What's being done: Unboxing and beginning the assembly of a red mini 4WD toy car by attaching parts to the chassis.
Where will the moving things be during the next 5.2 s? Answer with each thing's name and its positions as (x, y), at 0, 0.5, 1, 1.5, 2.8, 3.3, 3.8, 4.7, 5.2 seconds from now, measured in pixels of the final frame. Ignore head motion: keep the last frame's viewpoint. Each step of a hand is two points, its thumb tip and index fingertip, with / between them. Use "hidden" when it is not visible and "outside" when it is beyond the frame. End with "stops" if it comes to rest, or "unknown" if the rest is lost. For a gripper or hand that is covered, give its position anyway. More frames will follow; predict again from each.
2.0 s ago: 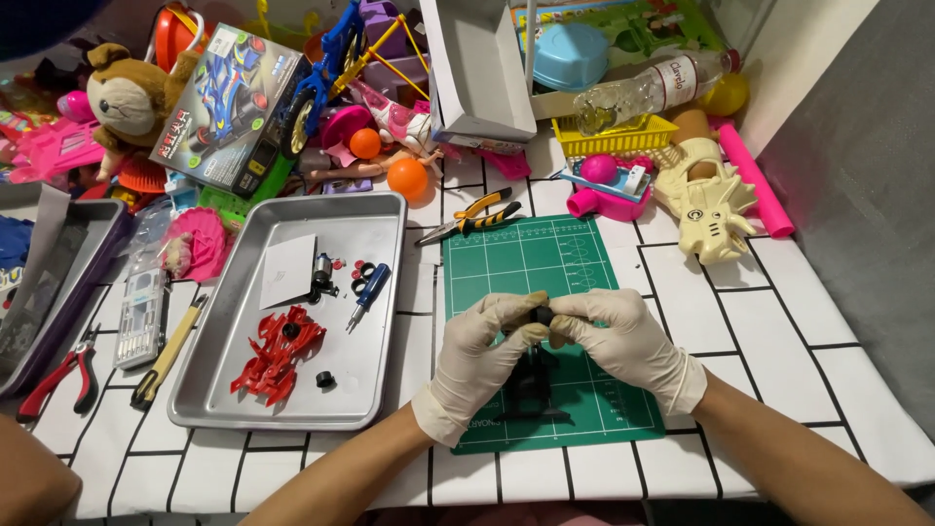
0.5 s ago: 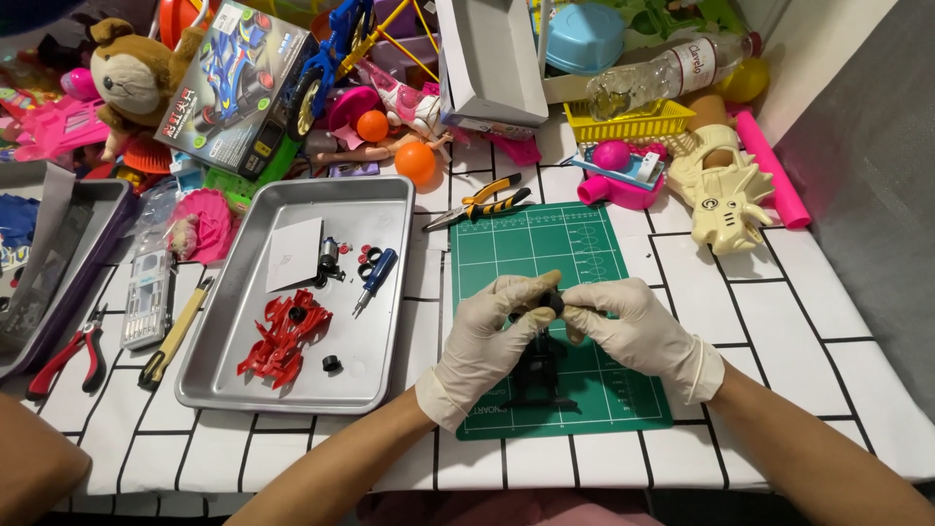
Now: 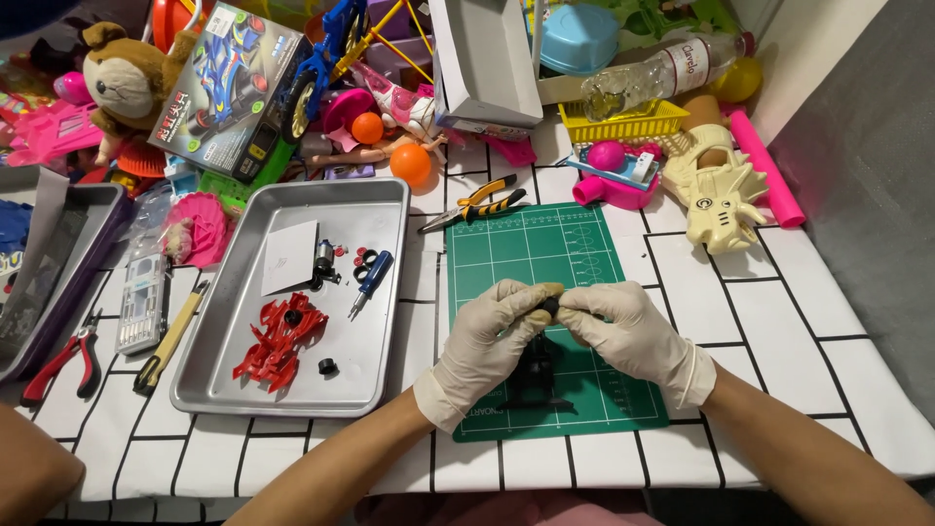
small black wheel: (549, 305) (548, 310) (549, 306) (548, 313) (551, 312) (547, 317) (544, 311) (553, 335) (552, 339)
left hand: (552, 311)/(550, 283) (554, 313)/(547, 291) (551, 314)/(549, 285) (550, 315)/(547, 286) (553, 318)/(550, 292) (553, 322)/(550, 299) (547, 314)/(552, 294) (568, 330)/(566, 312) (570, 334)/(569, 319)
right hand: (558, 309)/(548, 322) (560, 310)/(553, 321) (553, 308)/(546, 323) (546, 306)/(546, 332) (560, 309)/(559, 320) (554, 315)/(552, 328) (556, 307)/(547, 316) (552, 329)/(552, 341) (552, 333)/(556, 348)

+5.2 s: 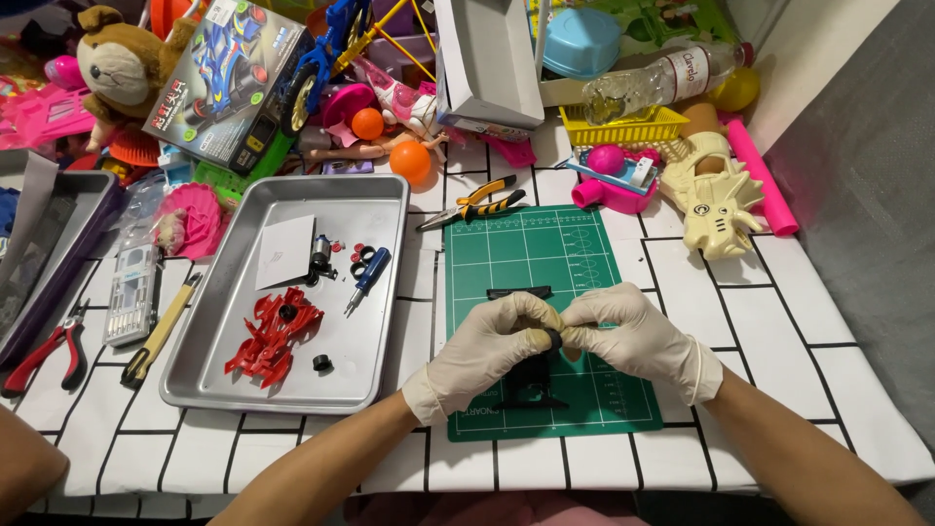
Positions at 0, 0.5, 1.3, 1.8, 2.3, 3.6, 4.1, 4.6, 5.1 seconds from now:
left hand: (571, 334)/(569, 319) (576, 342)/(574, 326) (570, 327)/(560, 323) (562, 334)/(567, 338) (563, 330)/(567, 332) (551, 322)/(550, 347) (557, 329)/(559, 349) (569, 352)/(565, 343) (563, 360)/(563, 351)

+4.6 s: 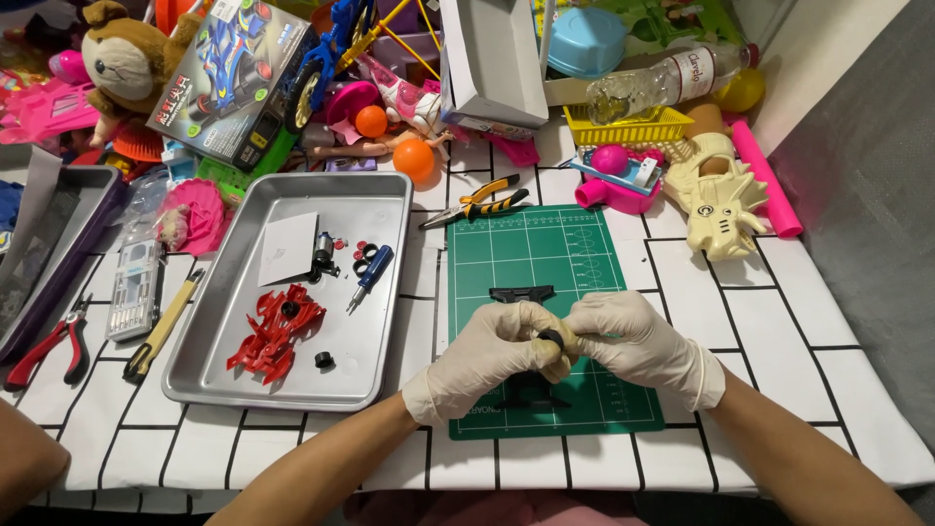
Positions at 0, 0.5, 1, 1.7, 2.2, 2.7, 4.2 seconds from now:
small black wheel: (324, 359) (324, 359) (324, 359) (324, 359) (324, 359) (324, 359) (356, 332)
left hand: (572, 352)/(569, 343) (567, 360)/(566, 351) (573, 348)/(571, 338) (561, 318)/(564, 333) (579, 349)/(572, 321) (564, 329)/(554, 301) (355, 349)/(362, 331)
right hand: (557, 337)/(561, 351) (554, 343)/(560, 359) (559, 331)/(562, 346) (555, 326)/(557, 340) (574, 338)/(570, 323) (570, 306)/(561, 250) (566, 308)/(555, 293)

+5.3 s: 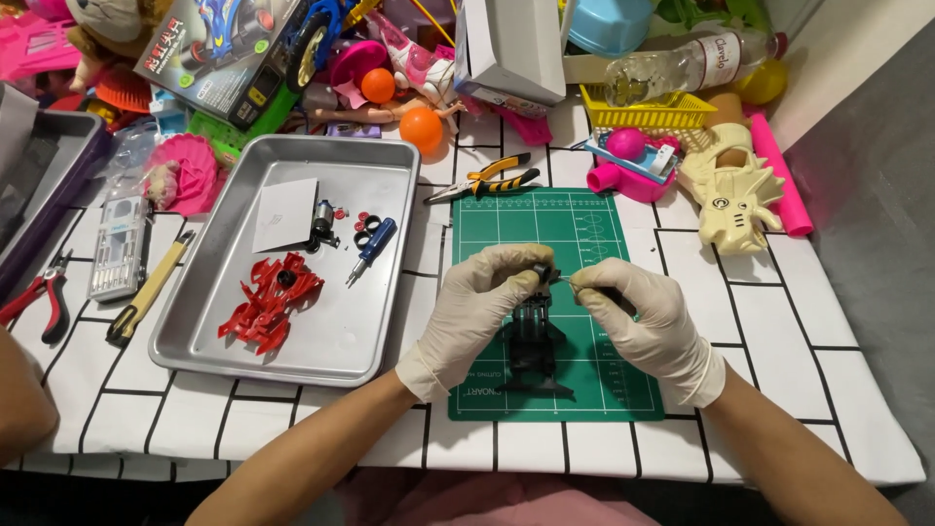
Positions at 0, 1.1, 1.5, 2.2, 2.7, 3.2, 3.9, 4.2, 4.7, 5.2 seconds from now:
small black wheel: (542, 273) (544, 281) (542, 283) (543, 289) (546, 292) hidden hidden hidden hidden hidden
left hand: (549, 268)/(550, 248) (555, 285)/(557, 263) (556, 283)/(556, 262) (553, 292)/(552, 273) (555, 294)/(557, 275) (560, 295)/(568, 283) (542, 290)/(550, 295) (546, 288)/(552, 295) (551, 297)/(562, 290) (553, 303)/(557, 286)
right hand: (577, 286)/(570, 282) (574, 282)/(571, 289) (572, 283)/(566, 285) (572, 292)/(565, 285) (573, 292)/(565, 290) (571, 294)/(552, 295) (576, 296)/(547, 284) (564, 297)/(546, 298) (561, 294)/(543, 293) (572, 300)/(552, 292)

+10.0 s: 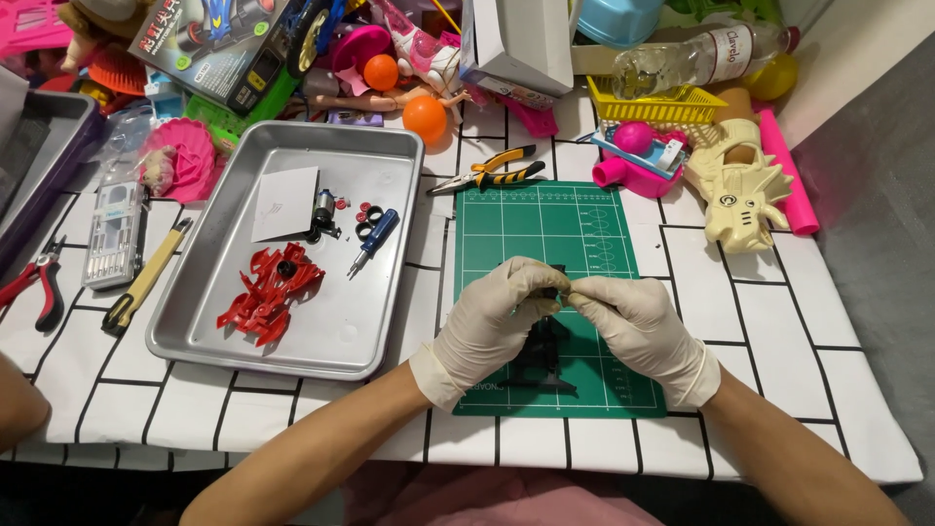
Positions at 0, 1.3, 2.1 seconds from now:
left hand: (560, 296)/(567, 277) (539, 289)/(559, 276) (505, 277)/(498, 267)

